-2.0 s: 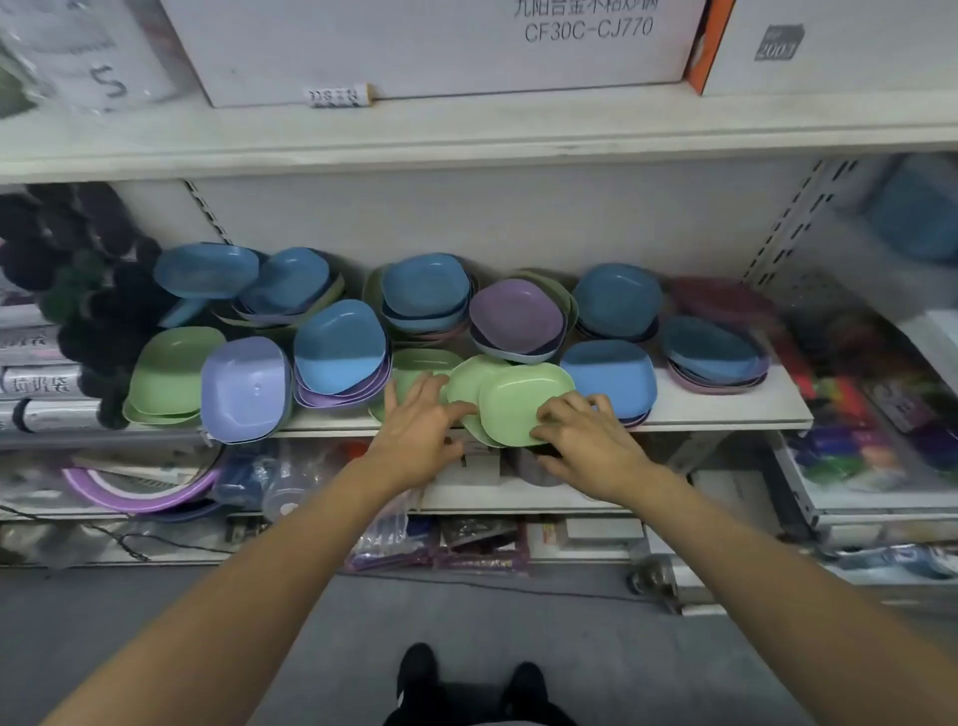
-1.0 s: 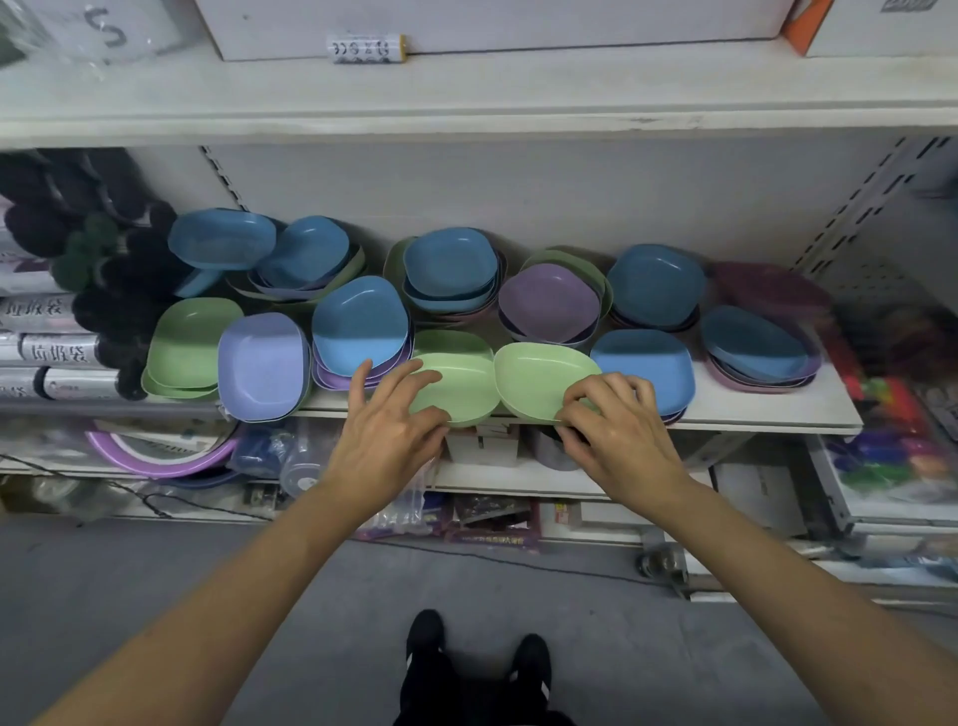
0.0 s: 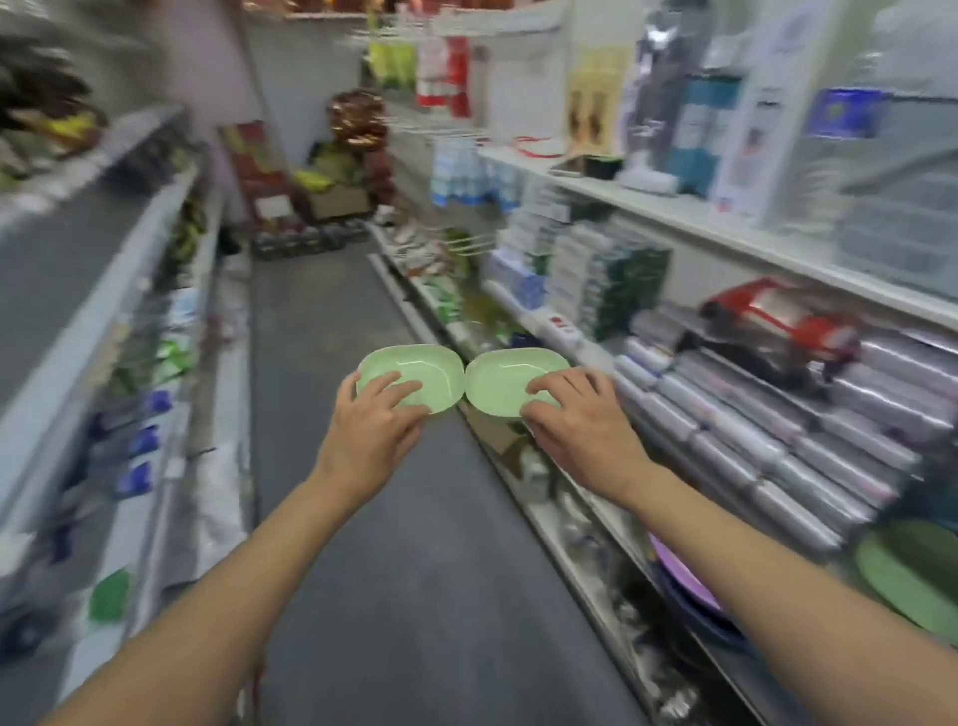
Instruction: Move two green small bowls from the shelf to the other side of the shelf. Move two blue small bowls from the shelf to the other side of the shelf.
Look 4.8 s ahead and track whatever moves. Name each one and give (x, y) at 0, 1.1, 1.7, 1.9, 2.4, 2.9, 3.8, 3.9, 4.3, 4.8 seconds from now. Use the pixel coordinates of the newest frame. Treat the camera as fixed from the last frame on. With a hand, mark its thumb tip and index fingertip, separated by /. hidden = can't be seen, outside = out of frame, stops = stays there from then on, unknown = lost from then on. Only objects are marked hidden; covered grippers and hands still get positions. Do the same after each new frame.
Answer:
small green bowl: (410, 377) (150, 282) (107, 262) (109, 269) (95, 287) (104, 294) (108, 294) (108, 294) (108, 294) hidden
small green bowl: (516, 380) (211, 264) (164, 236) (165, 245) (122, 270) (117, 275) hidden hidden hidden hidden
left hand: (412, 428)/(421, 420) (170, 301)/(174, 298) (129, 271)/(128, 279) (129, 278)/(130, 283) (115, 299)/(120, 299) (139, 307)/(135, 303) (130, 289)/(119, 287) (126, 284)/(114, 281) (153, 306)/(143, 319) (413, 286)/(423, 296)
right hand: (540, 422)/(535, 419) (240, 270)/(240, 270) (190, 243)/(187, 240) (191, 249)/(188, 247) (152, 269)/(147, 266) (145, 276)/(145, 275) (135, 272)/(130, 279) (129, 269)/(124, 275) (141, 305)/(136, 314) (382, 286)/(389, 297)

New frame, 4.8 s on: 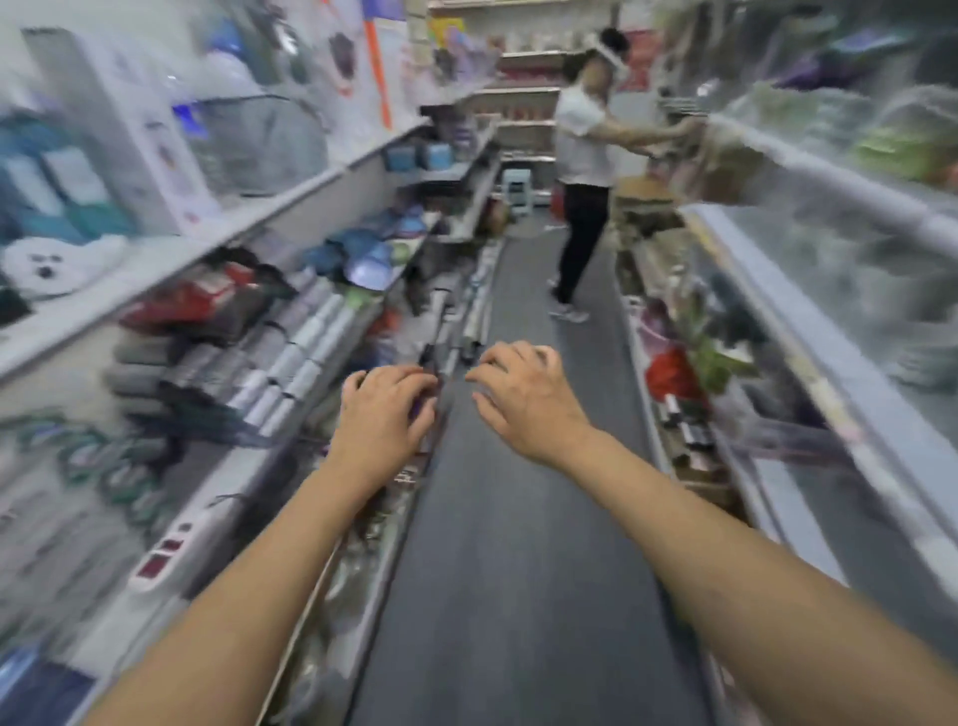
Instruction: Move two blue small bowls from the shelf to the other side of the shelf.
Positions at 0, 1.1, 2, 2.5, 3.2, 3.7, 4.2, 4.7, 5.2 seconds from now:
small blue bowl: hidden (416, 224) (416, 224) (416, 221) (394, 205) (411, 284) (568, 455) outside hidden
small blue bowl: hidden (416, 210) (416, 210) (416, 208) (405, 186) (391, 254) (444, 447) outside hidden
left hand: (432, 403)/(434, 389) (415, 235)/(409, 237) (433, 223)/(425, 222) (430, 220)/(429, 228) (409, 206)/(408, 208) (436, 289)/(433, 284) (566, 458)/(560, 449) outside unknown
right hand: (478, 393)/(479, 384) (452, 229)/(449, 230) (433, 207)/(428, 209) (422, 212)/(420, 216) (415, 194)/(414, 192) (404, 273)/(402, 268) (435, 463)/(437, 461) outside unknown

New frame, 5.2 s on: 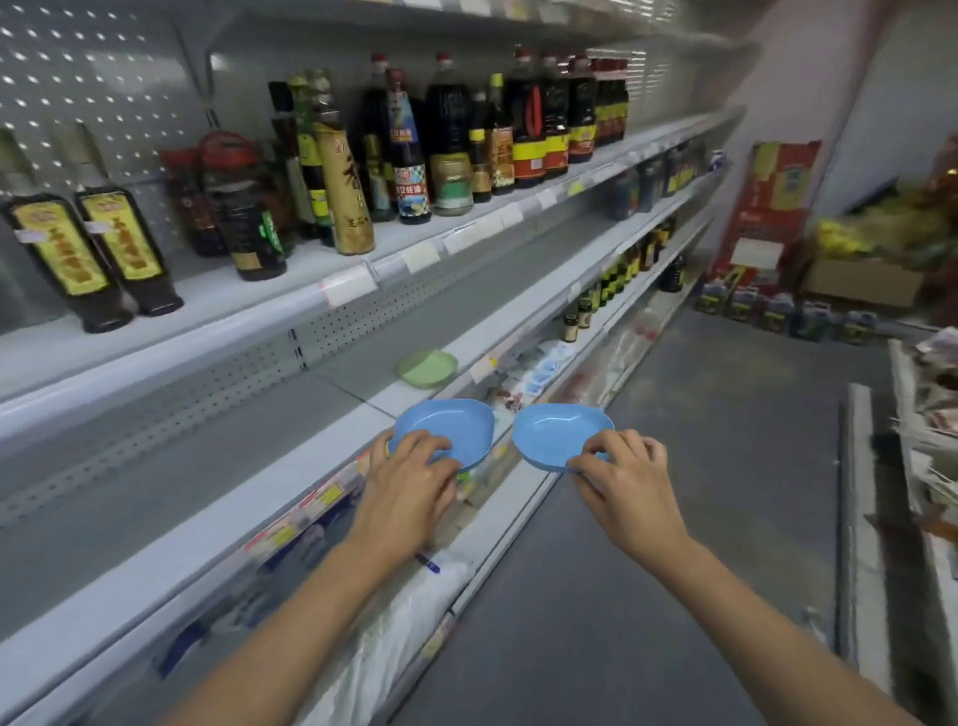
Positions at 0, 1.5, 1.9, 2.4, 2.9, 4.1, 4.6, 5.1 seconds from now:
small blue bowl: (443, 433) (468, 330) hidden hidden hidden hidden hidden hidden
small blue bowl: (563, 436) (488, 309) (470, 328) (467, 322) hidden hidden hidden hidden
left hand: (449, 481)/(450, 484) (493, 358)/(481, 361) (463, 352)/(456, 357) (458, 347)/(450, 354) (271, 665)/(243, 682) unknown
right hand: (580, 477)/(575, 468) (506, 323)/(503, 321) (489, 348)/(488, 350) (470, 345)/(464, 344) (276, 622)/(254, 636) unknown

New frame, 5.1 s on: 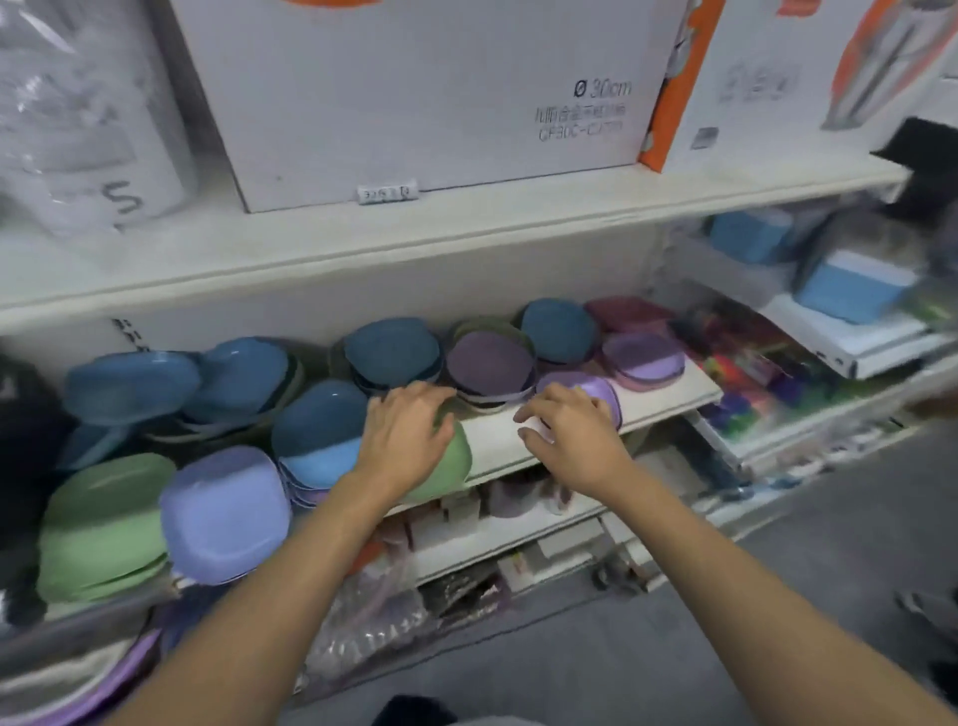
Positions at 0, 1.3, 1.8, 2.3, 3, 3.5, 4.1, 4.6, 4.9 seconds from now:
small blue bowl: (392, 349) (401, 348) (398, 356) (399, 352) (329, 365) (337, 415) outside hidden hidden
small blue bowl: hidden hidden hidden hidden (396, 358) (415, 358) outside hidden hidden
left hand: (450, 414)/(453, 388) (402, 368)/(398, 371) (410, 381)/(411, 384) (416, 373)/(414, 378) (327, 409)/(321, 413) (337, 451)/(349, 453) outside unknown
right hand: (521, 427)/(517, 416) (492, 362)/(489, 373) (494, 358)/(492, 363) (490, 357)/(488, 365) (441, 385)/(442, 386) (448, 383)/(445, 373) outside unknown

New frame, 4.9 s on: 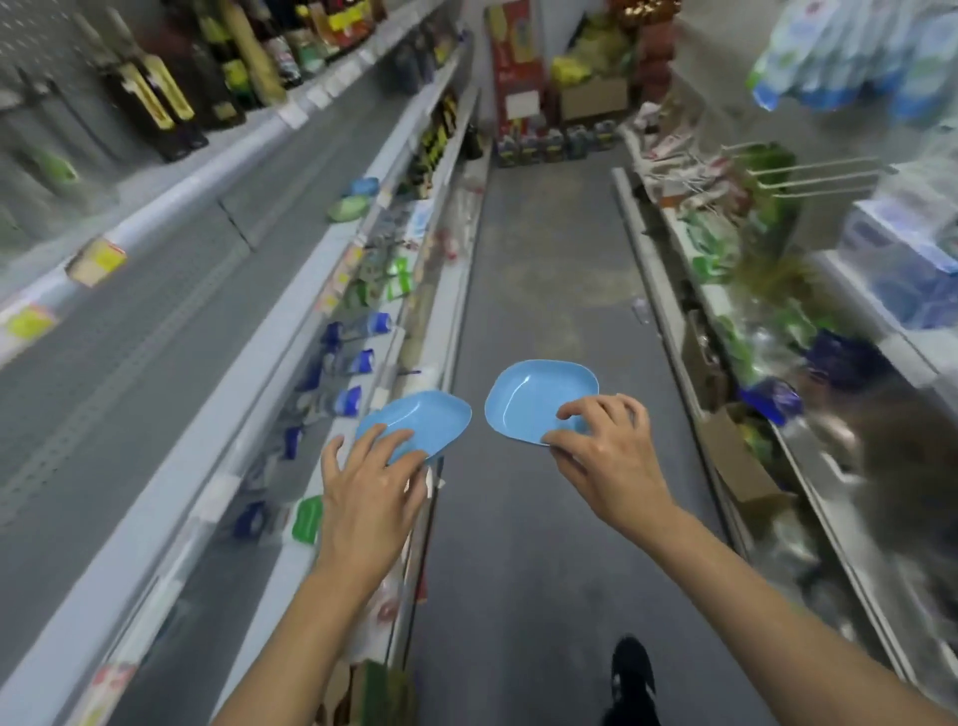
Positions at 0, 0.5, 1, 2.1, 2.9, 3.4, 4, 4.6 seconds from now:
small blue bowl: (415, 427) (383, 264) (402, 161) (343, 164) (363, 169) hidden hidden hidden
small blue bowl: (542, 401) (473, 227) (460, 152) (365, 184) hidden hidden hidden hidden
left hand: (416, 469)/(419, 466) (399, 288)/(398, 295) (410, 178)/(410, 182) (360, 180)/(359, 181) (375, 181)/(369, 185) (457, 235)/(451, 253) (716, 321)/(733, 350) outside
right hand: (561, 443)/(555, 440) (489, 250)/(485, 247) (469, 164)/(468, 162) (385, 180)/(376, 180) (372, 174)/(366, 176) (421, 228)/(421, 242) (652, 351)/(666, 362) outside

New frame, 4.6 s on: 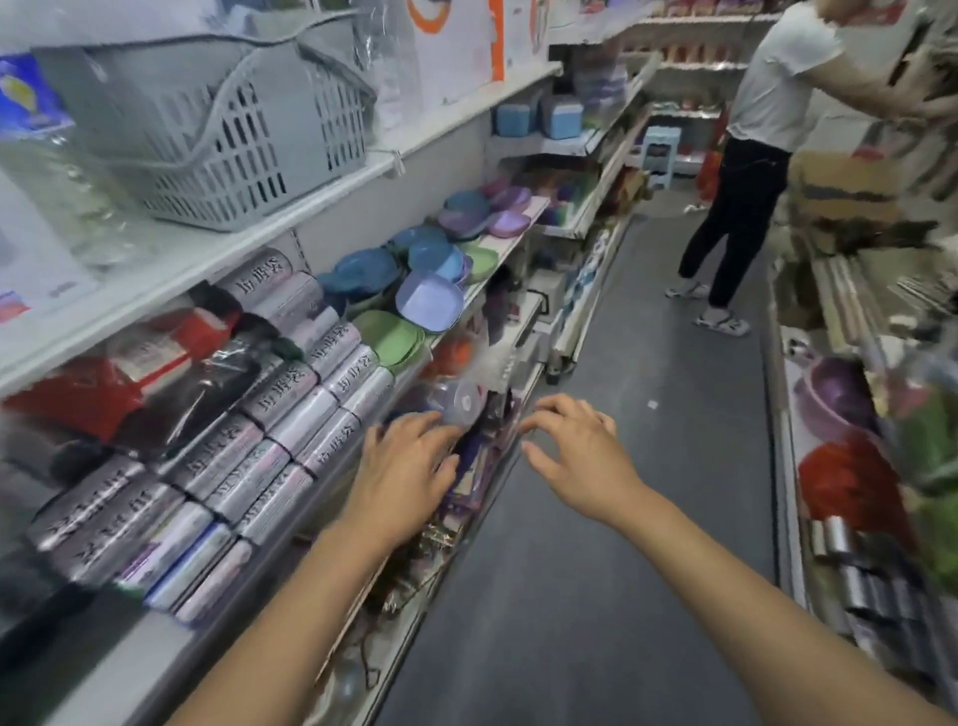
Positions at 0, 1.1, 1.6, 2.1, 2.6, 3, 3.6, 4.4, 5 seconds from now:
small blue bowl: (436, 259) (436, 259) (427, 267) (424, 248) (430, 242) (460, 253) (488, 369) outside hidden
small blue bowl: (419, 240) (419, 240) (419, 240) (418, 239) (436, 217) (455, 219) (473, 320) outside hidden
left hand: (453, 457)/(457, 431) (464, 254)/(452, 254) (466, 276)/(455, 274) (452, 267)/(448, 251) (451, 251)/(451, 245) (489, 259)/(484, 250) (516, 355)/(509, 362) outside unknown
right hand: (525, 440)/(519, 430) (485, 229)/(478, 231) (455, 239)/(446, 239) (453, 247)/(448, 244) (455, 226)/(455, 218) (479, 222)/(479, 215) (497, 313)/(496, 311) outside unknown

